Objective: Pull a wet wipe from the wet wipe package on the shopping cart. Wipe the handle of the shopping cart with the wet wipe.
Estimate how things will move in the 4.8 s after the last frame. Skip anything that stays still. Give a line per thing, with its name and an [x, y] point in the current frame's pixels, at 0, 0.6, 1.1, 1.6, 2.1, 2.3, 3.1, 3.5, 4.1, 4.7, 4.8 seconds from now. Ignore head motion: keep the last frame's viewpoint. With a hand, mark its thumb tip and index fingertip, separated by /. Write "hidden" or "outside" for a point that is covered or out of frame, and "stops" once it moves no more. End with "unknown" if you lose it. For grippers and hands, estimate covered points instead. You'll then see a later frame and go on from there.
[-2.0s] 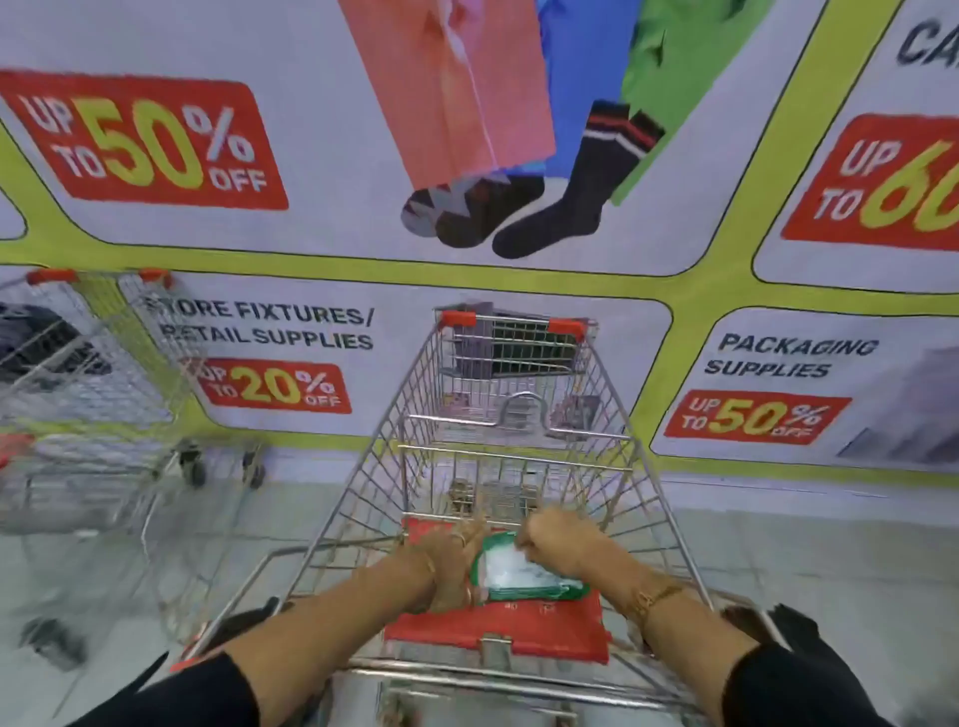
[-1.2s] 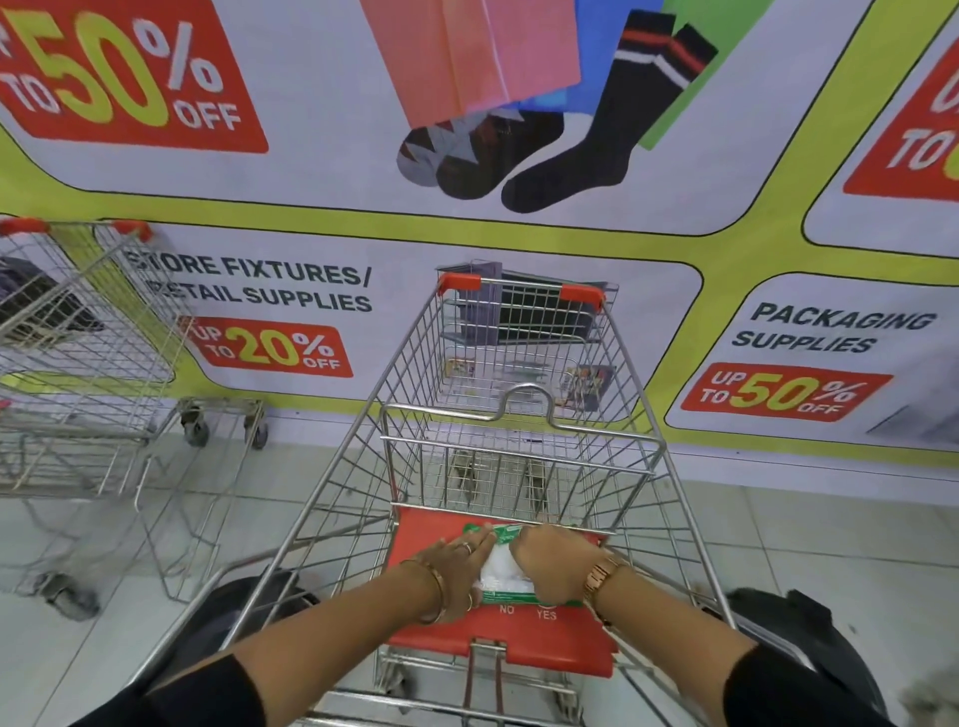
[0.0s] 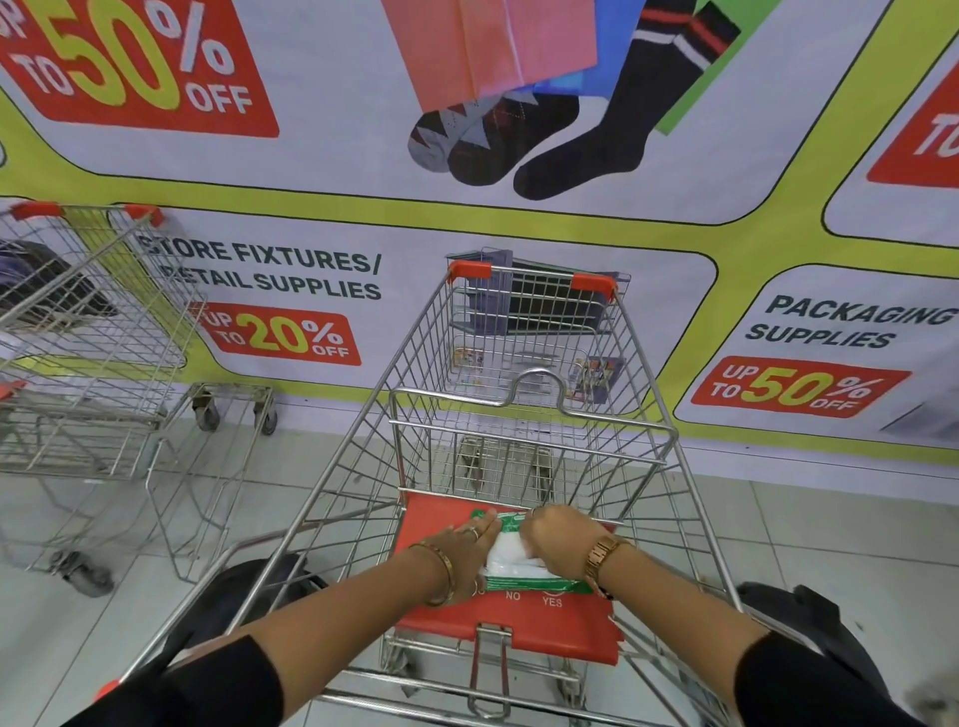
white wet wipe: hidden hidden [584, 524] [551, 493] outside outside outside outside hidden outside outside
left hand: [482, 573]/[501, 509] [468, 572]/[500, 507] [499, 539]/[501, 513] [536, 595]/[539, 528] [369, 660]/[374, 683] outside outside outside outside outside outside
right hand: [539, 539]/[531, 542] [545, 527]/[544, 538] [594, 476]/[584, 482] [561, 444]/[541, 456] outside outside unknown

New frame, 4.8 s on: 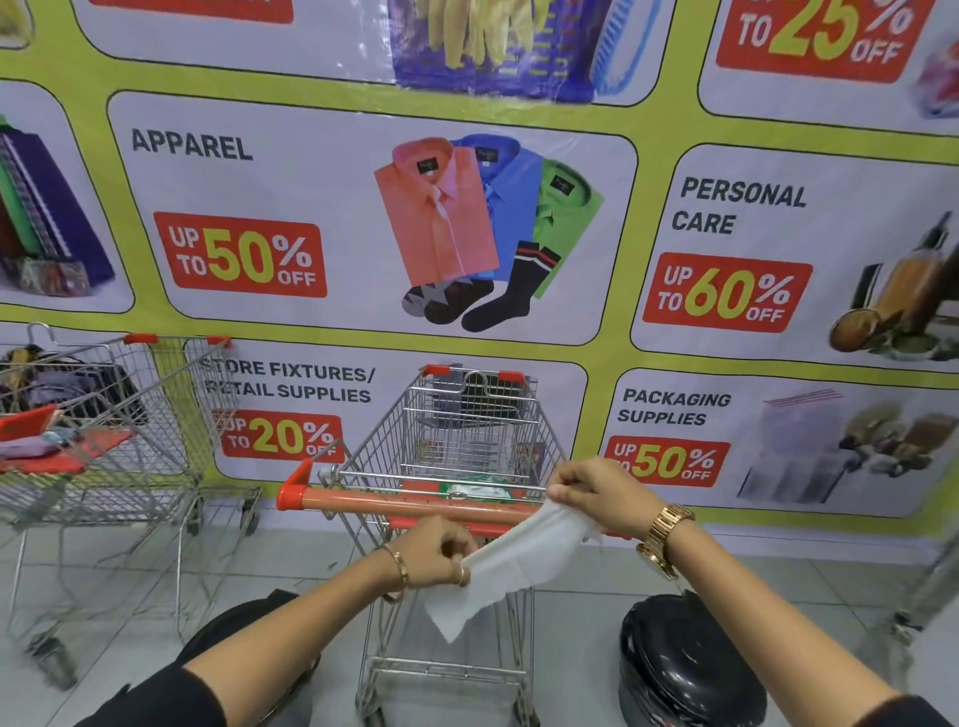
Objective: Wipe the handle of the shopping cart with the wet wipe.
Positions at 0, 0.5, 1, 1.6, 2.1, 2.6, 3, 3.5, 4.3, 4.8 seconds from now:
white wet wipe: [514, 561] [502, 532] [514, 533] [500, 518] [459, 512] [505, 519] [500, 519] [444, 510] [563, 519] [527, 515]
left hand: [465, 580]/[480, 575] [451, 517]/[453, 524] [464, 516]/[463, 516] [449, 467]/[442, 450] [333, 462]/[323, 436] [328, 459]/[316, 435] [326, 461]/[315, 436] [334, 464]/[319, 443] [336, 467]/[319, 448] [336, 470]/[321, 450]
right hand: [543, 486]/[546, 502] [544, 494]/[554, 515] [564, 510]/[570, 516] [575, 472]/[571, 459] [408, 481]/[434, 507] [466, 503]/[471, 525] [474, 509]/[482, 521] [414, 498]/[418, 522] [537, 507]/[542, 516] [502, 498]/[503, 512]

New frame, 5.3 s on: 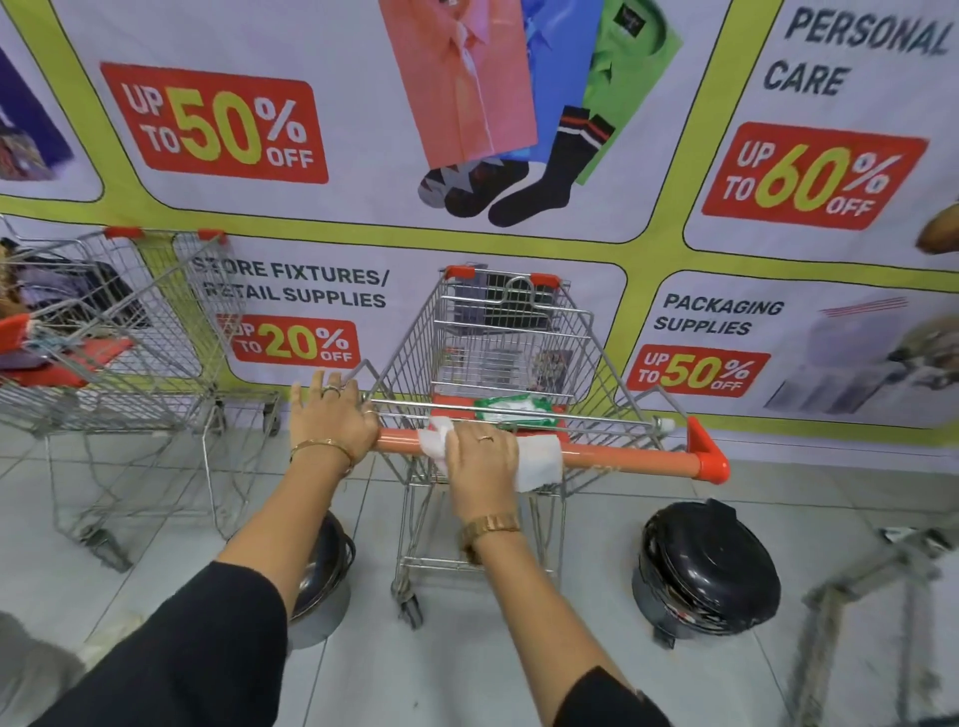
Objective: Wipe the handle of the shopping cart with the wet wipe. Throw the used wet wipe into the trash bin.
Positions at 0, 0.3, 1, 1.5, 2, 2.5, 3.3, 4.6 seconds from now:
white wet wipe: [499, 454] [673, 467] [656, 462] [570, 458] [519, 451] [470, 358] [881, 374] [906, 460]
left hand: [365, 398]/[350, 374] [367, 399]/[353, 379] [365, 398]/[350, 371] [365, 397]/[351, 373] [368, 396]/[356, 371] [425, 361]/[451, 366] [822, 343]/[826, 346] [882, 400]/[877, 407]
right hand: [468, 461]/[467, 462] [638, 435]/[630, 447] [626, 437]/[616, 448] [545, 451]/[543, 436] [472, 431]/[472, 433] [498, 312]/[489, 305] outside/[945, 370] [907, 493]/[905, 482]

